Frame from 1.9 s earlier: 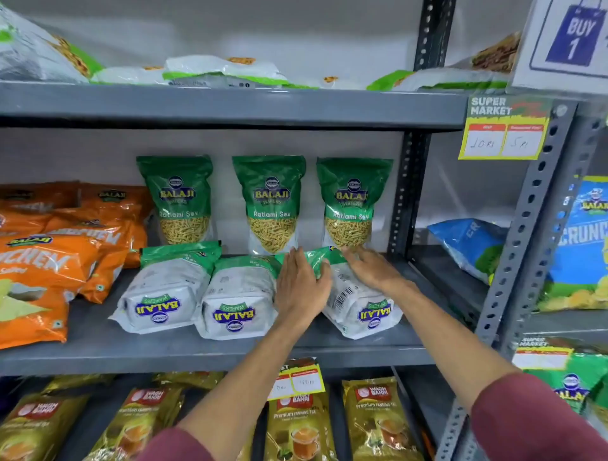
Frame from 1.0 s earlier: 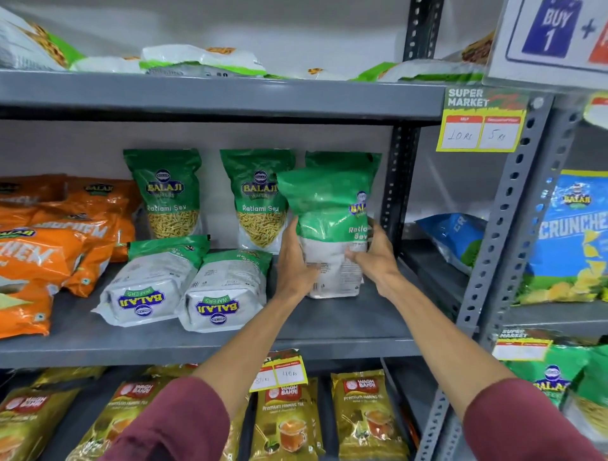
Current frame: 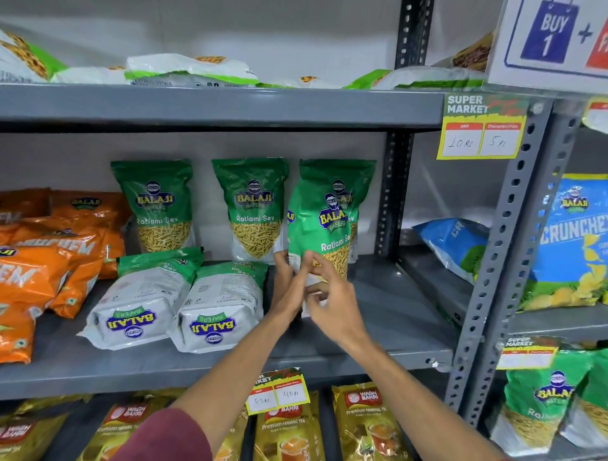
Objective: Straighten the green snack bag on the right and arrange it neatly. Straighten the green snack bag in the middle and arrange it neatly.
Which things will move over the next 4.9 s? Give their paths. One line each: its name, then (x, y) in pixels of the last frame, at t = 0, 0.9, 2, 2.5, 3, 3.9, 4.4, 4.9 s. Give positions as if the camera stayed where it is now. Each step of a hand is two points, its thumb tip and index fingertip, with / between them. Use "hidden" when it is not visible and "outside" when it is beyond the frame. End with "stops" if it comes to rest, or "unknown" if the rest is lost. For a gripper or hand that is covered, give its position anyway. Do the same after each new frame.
green Balaji Ratlami Sev bag: (321, 242) (340, 244) (358, 250) stops
green Balaji Ratlami Sev bag: (221, 306) (221, 306) (221, 306) (219, 304) (225, 263) (244, 236) (238, 240) (250, 241)
left hand: (305, 250)/(300, 252) (301, 264)/(311, 269) (217, 255)/(222, 253) (226, 289)/(218, 291) (230, 284)/(209, 248) (243, 279)/(231, 267) (210, 257)/(215, 263) (209, 266)/(221, 278)
right hand: (314, 292)/(311, 253) (365, 267)/(358, 266) (259, 260)/(261, 261) (244, 288)/(242, 290) (251, 283)/(258, 253) (248, 285)/(263, 266) (230, 291)/(222, 278) (281, 288)/(276, 282)

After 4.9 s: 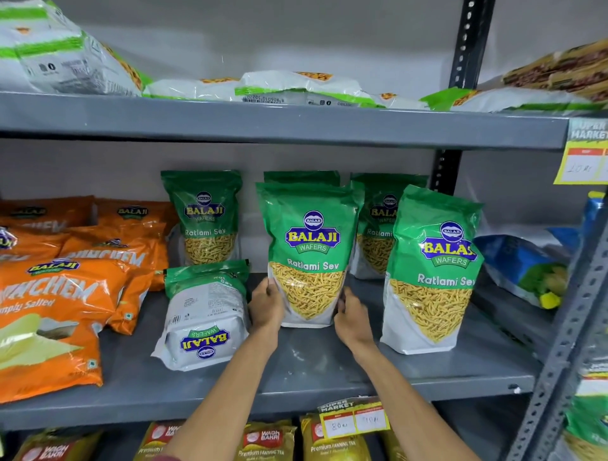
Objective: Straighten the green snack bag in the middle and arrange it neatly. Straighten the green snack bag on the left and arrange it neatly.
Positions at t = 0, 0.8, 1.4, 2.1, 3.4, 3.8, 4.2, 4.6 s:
green Balaji Ratlami Sev bag: (308, 256) (321, 267) (328, 265) stops
green Balaji Ratlami Sev bag: (203, 317) (203, 317) (204, 315) (205, 252) (205, 253) (199, 257) (186, 267) (173, 271)
left hand: (269, 282)/(281, 294) (285, 284)/(273, 260) (185, 293)/(185, 292) (190, 294)/(169, 248) (167, 286)/(184, 289) (159, 300)/(173, 307) (142, 318)/(156, 326) (141, 314)/(137, 299)
right hand: (342, 306)/(335, 299) (359, 309)/(363, 270) (224, 289)/(236, 297) (219, 297)/(234, 259) (232, 295)/(250, 275) (223, 303)/(228, 296) (213, 319)/(220, 306) (240, 309)/(246, 285)

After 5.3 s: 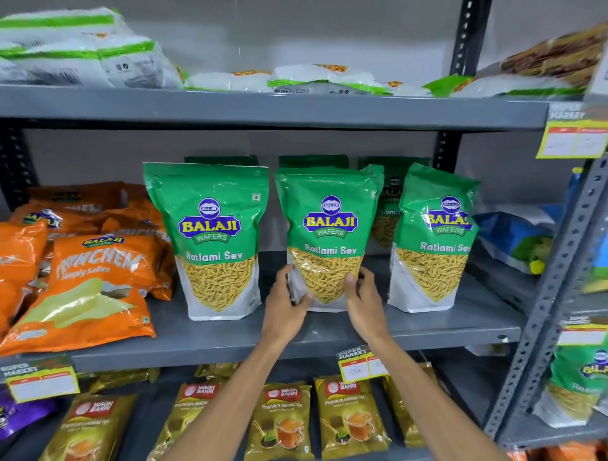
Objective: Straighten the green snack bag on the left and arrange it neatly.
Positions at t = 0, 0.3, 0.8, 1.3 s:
left hand: (311, 294)/(293, 263) (309, 297)/(287, 265) (383, 289)/(373, 264) (406, 288)/(383, 260)
right hand: (346, 273)/(348, 269) (341, 282)/(341, 273) (480, 259)/(485, 253) (452, 274)/(442, 275)

